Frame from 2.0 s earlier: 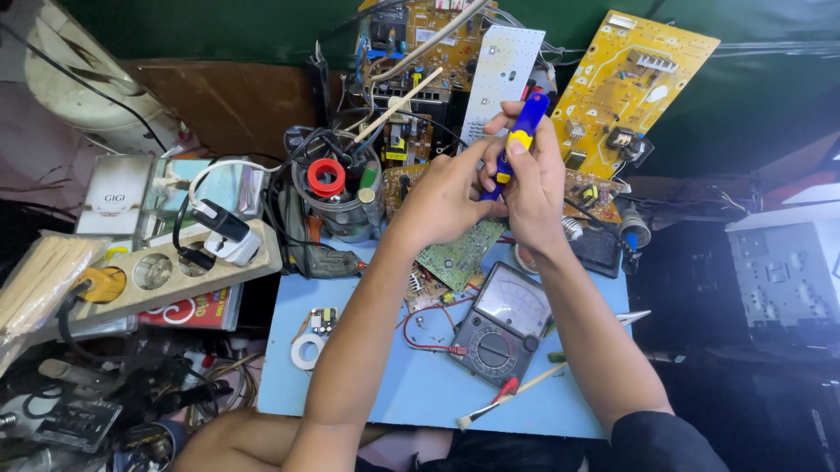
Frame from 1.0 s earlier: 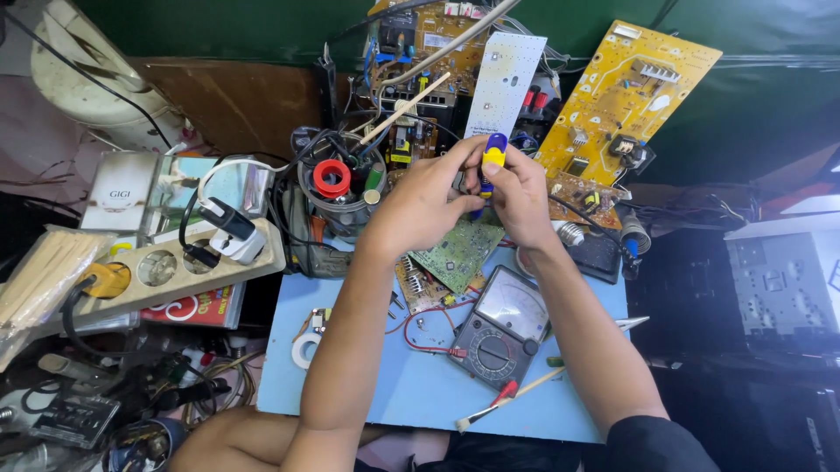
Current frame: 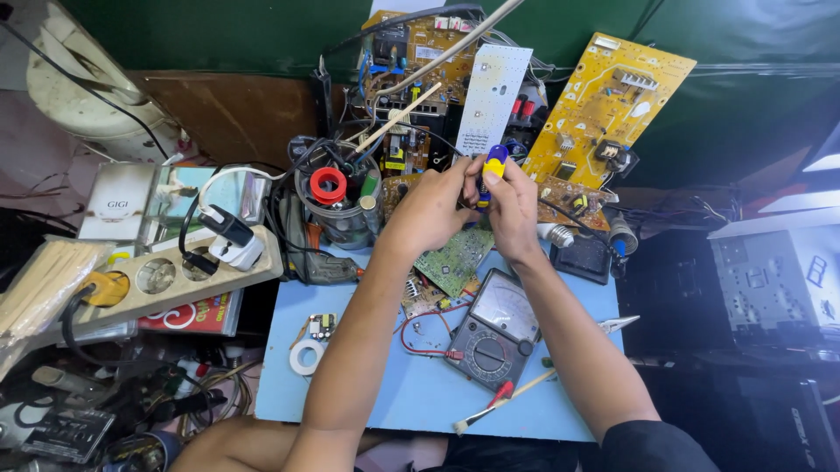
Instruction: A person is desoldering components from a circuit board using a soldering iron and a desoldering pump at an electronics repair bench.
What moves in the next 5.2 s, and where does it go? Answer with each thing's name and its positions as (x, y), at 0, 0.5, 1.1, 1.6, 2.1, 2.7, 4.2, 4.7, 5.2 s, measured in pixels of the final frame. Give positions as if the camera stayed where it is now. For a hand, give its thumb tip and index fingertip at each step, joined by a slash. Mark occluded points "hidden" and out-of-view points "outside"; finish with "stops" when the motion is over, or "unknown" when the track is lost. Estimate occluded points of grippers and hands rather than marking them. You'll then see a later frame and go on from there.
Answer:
blue and yellow desoldering pump: (490, 177) (495, 176) (502, 182) (498, 184) (481, 178) (499, 162) (491, 160) (446, 177) (393, 160)
left hand: (470, 218)/(472, 188) (473, 220)/(475, 184) (481, 220)/(475, 193) (471, 222)/(465, 196) (470, 219)/(468, 187) (502, 209)/(492, 141) (488, 215)/(487, 134) (456, 171)/(447, 132) (388, 149)/(380, 110)
right hand: (487, 169)/(467, 171) (501, 166)/(472, 172) (518, 167)/(486, 189) (504, 171)/(494, 170) (482, 176)/(495, 155) (510, 144)/(515, 114) (484, 181)/(507, 120) (438, 207)/(449, 150) (422, 211)/(417, 163)

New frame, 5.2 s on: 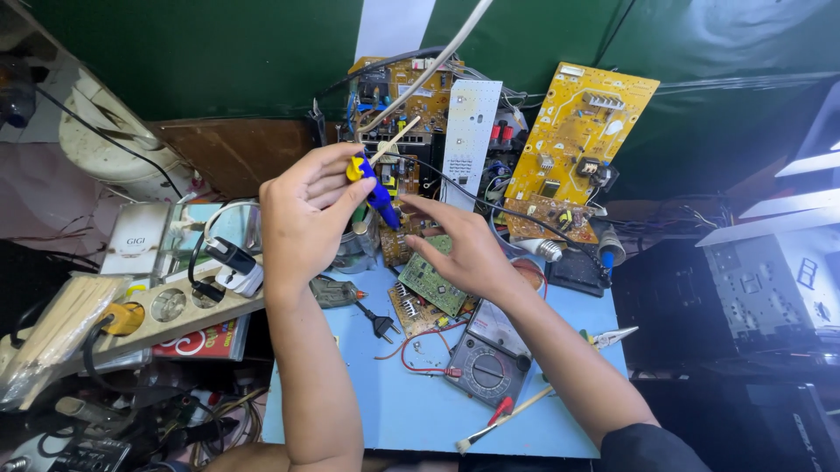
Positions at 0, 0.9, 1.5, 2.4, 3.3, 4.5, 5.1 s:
blue and yellow desoldering pump: (374, 190) (367, 174) stops
blue-handled soldering iron: (608, 260) (608, 260) (608, 260) hidden (473, 214) (486, 182) (482, 183)
left hand: (369, 180)/(360, 147) (354, 170)/(321, 119) (555, 277)/(571, 240) (633, 272)/(620, 265) (476, 179)/(469, 172) (493, 183)/(482, 172) (481, 176)/(484, 177)
right hand: (407, 235)/(400, 191) (407, 241)/(399, 193) (408, 247)/(404, 233) (411, 241)/(405, 230) (486, 235)/(486, 202) (481, 208)/(489, 195) (480, 203)/(488, 190)

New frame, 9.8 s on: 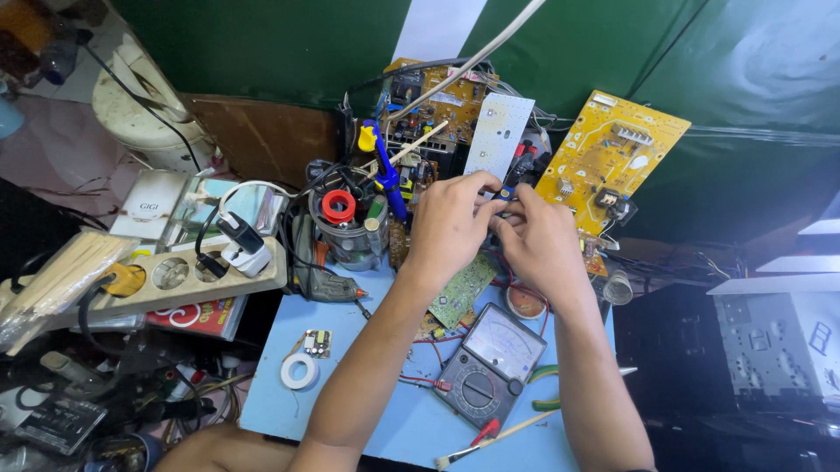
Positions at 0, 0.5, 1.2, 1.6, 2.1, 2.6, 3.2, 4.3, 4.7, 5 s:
left hand: (502, 203)/(500, 190) (499, 203)/(499, 190) (498, 202)/(503, 191) (498, 202)/(503, 191) (498, 202)/(506, 191) (499, 207)/(509, 191) (502, 210)/(506, 194) (513, 218)/(499, 198) stops
right hand: (500, 222)/(508, 214) (497, 223)/(508, 213) (495, 222)/(509, 212) (497, 221)/(509, 215) (498, 222)/(509, 215) (500, 220)/(510, 213) (499, 217)/(512, 212) (512, 218)/(518, 230) (509, 219)/(514, 223) (507, 220)/(514, 221)

